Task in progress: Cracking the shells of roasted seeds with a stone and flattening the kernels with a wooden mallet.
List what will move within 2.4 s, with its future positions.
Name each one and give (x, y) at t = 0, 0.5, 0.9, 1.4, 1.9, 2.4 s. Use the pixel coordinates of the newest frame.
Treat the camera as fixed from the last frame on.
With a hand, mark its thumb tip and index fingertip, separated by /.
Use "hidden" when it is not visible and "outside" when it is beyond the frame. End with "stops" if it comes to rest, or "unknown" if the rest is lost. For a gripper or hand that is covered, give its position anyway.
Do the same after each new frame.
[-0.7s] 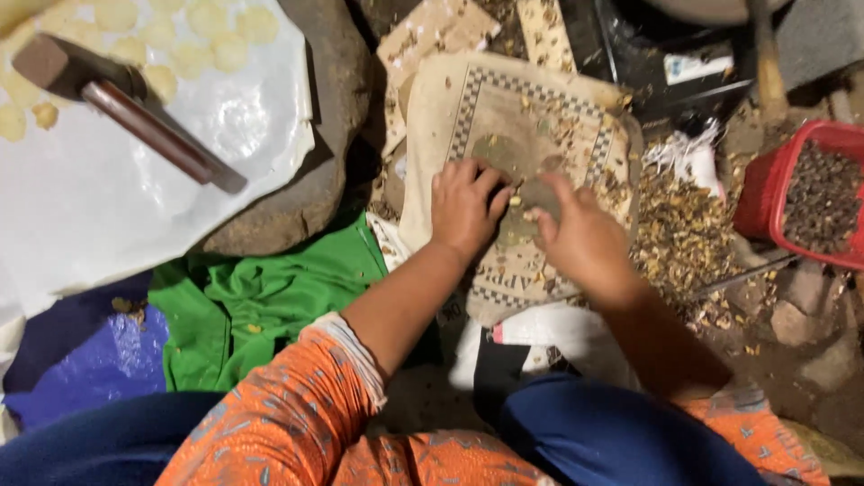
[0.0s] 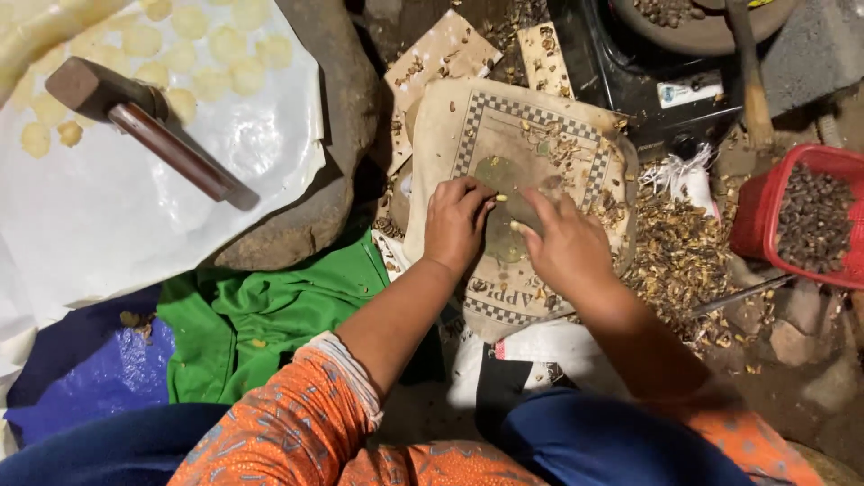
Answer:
round grey pounding stone: (529, 209) (543, 202) (532, 187) (538, 198) (535, 186) (508, 177)
left hand: (494, 202)/(493, 191) (513, 198)/(507, 191) (483, 209)/(486, 189) (507, 200)/(503, 190) (486, 200)/(490, 180) (485, 188)/(484, 158)
right hand: (523, 224)/(527, 182) (534, 216)/(545, 181) (518, 210)/(526, 167) (529, 220)/(536, 185) (529, 196)/(550, 161) (511, 197)/(520, 154)

